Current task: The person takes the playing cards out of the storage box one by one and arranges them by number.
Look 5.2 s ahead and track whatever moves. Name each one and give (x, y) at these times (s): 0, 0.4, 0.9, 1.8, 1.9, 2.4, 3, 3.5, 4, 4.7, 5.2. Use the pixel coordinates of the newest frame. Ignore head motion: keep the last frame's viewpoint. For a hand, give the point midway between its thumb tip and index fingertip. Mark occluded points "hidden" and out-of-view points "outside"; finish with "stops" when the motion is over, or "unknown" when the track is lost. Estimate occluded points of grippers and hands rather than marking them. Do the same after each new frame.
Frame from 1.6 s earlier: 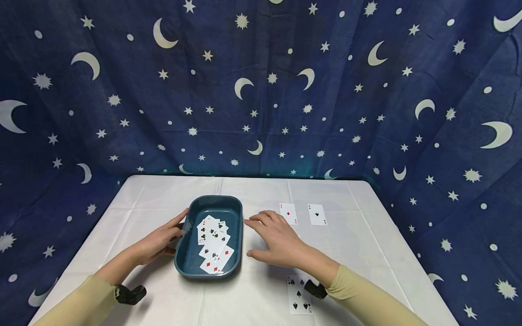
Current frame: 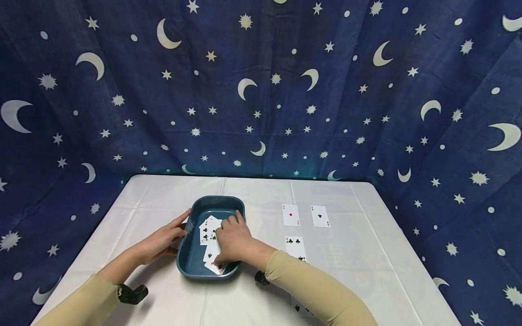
four of spades playing card: (214, 249) (214, 249) (214, 250) (223, 228) (229, 226) (260, 223) (307, 227) (328, 237) (332, 245) (329, 252) (329, 252)
right hand: (218, 251) (220, 252) (218, 252) (226, 230) (231, 227) (263, 224) (310, 229) (333, 239) (336, 247) (334, 253) (334, 254)

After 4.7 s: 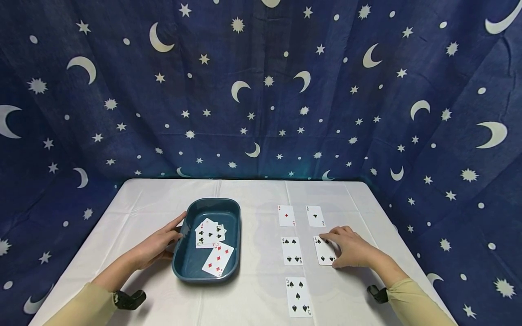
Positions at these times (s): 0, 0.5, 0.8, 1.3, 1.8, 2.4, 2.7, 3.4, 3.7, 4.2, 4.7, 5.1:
right hand: (330, 252) (329, 253) (330, 253) (329, 245) (320, 226) (265, 213) (238, 213) (214, 230) (211, 244) (208, 245) stops

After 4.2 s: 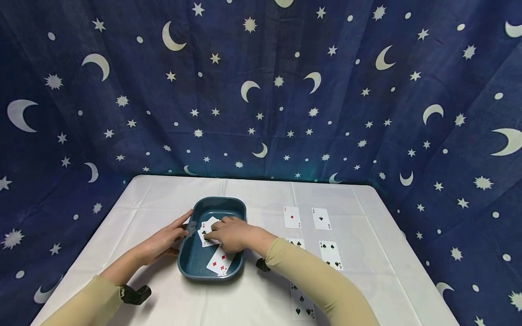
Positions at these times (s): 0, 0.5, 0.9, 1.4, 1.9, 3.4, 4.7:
five of clubs playing card: (214, 235) (213, 232) (213, 231) (214, 231) (214, 231) (213, 233) (242, 222)
right hand: (213, 243) (213, 248) (211, 246) (214, 247) (214, 246) (216, 235) (244, 223)

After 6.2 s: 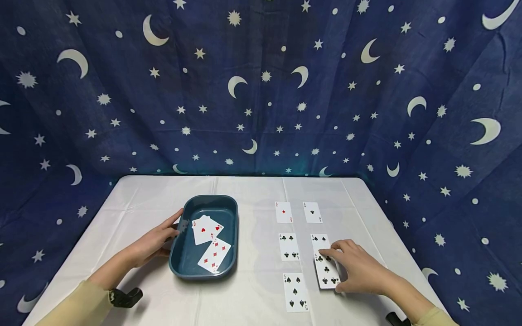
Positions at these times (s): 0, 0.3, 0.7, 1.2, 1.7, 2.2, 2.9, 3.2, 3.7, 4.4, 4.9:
five of clubs playing card: (327, 271) (331, 280) (333, 287) stops
right hand: (330, 273) (334, 282) (336, 290) (336, 292) (335, 293) (335, 293) (331, 271) (307, 247) (261, 220) (211, 223) (203, 228)

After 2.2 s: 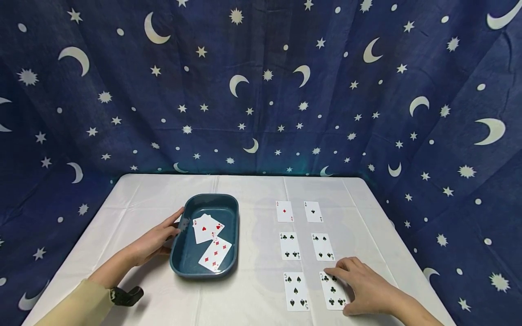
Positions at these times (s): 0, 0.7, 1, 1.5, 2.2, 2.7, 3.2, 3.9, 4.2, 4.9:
right hand: (336, 294) (332, 271) (308, 246) (262, 220) (212, 222) (204, 227) (202, 231) stops

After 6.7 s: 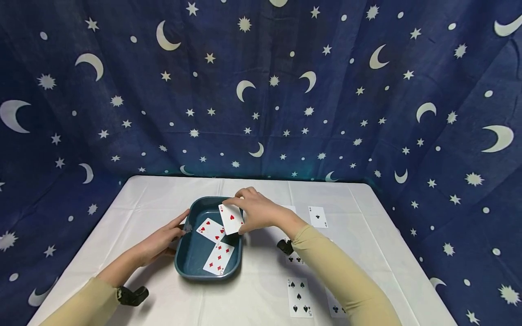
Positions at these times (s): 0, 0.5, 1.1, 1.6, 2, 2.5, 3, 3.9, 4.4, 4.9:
ace of hearts playing card: (232, 217) (272, 209) (326, 209) (344, 217) stops
right hand: (232, 219) (273, 210) (328, 210) (347, 220) (349, 223) (350, 222) (350, 221) (305, 201) (260, 204) (224, 219)

